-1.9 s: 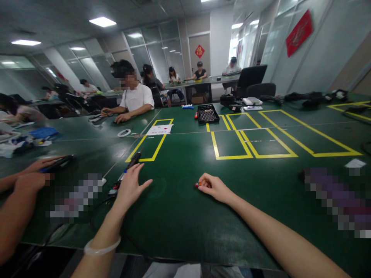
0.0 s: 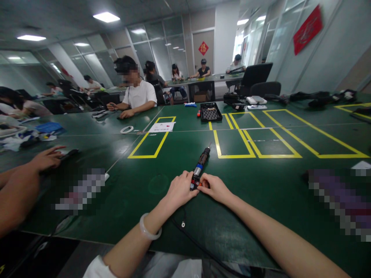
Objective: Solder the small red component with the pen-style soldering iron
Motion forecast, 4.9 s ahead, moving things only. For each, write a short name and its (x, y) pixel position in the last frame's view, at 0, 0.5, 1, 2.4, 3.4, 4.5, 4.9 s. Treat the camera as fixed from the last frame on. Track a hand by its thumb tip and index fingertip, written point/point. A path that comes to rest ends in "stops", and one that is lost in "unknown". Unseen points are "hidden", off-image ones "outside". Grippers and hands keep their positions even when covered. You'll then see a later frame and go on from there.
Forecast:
black and blue pen-style soldering iron: (200, 167) (201, 166) (192, 166) (128, 171) (128, 171) (132, 170) (162, 168)
small red component: (197, 184) (196, 185) (182, 183) (157, 176) (200, 181) (198, 183) (198, 184)
left hand: (197, 190)/(195, 175) (198, 188)/(197, 173) (187, 184)/(185, 170) (155, 176)/(156, 173) (202, 184)/(202, 182) (130, 188)/(125, 178) (161, 187)/(157, 175)
right hand: (199, 188)/(202, 186) (198, 187)/(200, 187) (202, 183)/(200, 180) (201, 185)/(204, 189) (201, 180)/(203, 183) (200, 185)/(200, 183) (199, 187)/(201, 185)

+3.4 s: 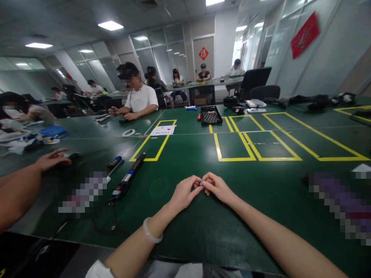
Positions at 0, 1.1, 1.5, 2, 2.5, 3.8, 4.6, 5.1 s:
black and blue pen-style soldering iron: (130, 175) (133, 173) (163, 171) (204, 171) (205, 170) (132, 171) stops
small red component: (201, 184) (199, 186) (198, 187) (199, 187) hidden (125, 185) (194, 182) (201, 184)
left hand: (203, 187)/(203, 185) (132, 190)/(127, 181) (162, 190)/(158, 178) (199, 193)/(199, 177) (202, 191)/(200, 177) (129, 187)/(125, 178) (193, 181)/(198, 178) (201, 188)/(202, 181)
right hand: (202, 183)/(204, 186) (200, 188)/(201, 186) (200, 190)/(202, 187) (202, 192)/(204, 189) (201, 188)/(202, 189) (203, 187)/(203, 190) (202, 188)/(201, 185) (202, 183)/(204, 185)

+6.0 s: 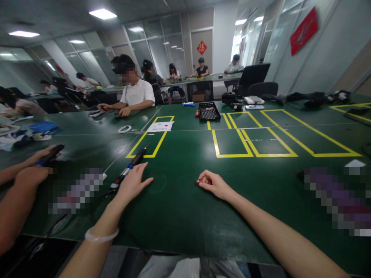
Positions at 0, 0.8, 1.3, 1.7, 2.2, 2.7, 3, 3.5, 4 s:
black and blue pen-style soldering iron: (129, 167) (146, 165) (197, 166) (202, 166) (200, 165) (203, 165) (200, 166) (153, 168) (127, 165)
small red component: (197, 181) (196, 183) (198, 183) (197, 184) (195, 182) (196, 181) (193, 181) (145, 183) (120, 180)
left hand: (152, 177)/(148, 164) (146, 183)/(141, 174) (193, 188)/(192, 175) (197, 187)/(196, 175) (197, 188)/(196, 173) (197, 185)/(196, 172) (195, 185)/(193, 174) (148, 184)/(145, 174) (122, 180)/(117, 175)

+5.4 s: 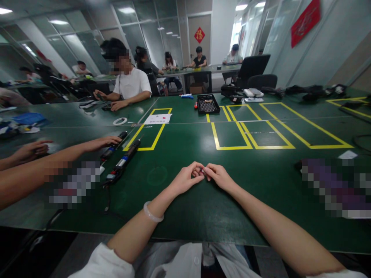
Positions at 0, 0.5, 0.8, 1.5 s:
left hand: (205, 177)/(205, 170) (201, 172)/(202, 171) (200, 173)/(202, 173) (122, 178)/(119, 165)
right hand: (204, 168)/(207, 177) (202, 173)/(203, 171) (202, 175)/(203, 174) (200, 177)/(202, 176)

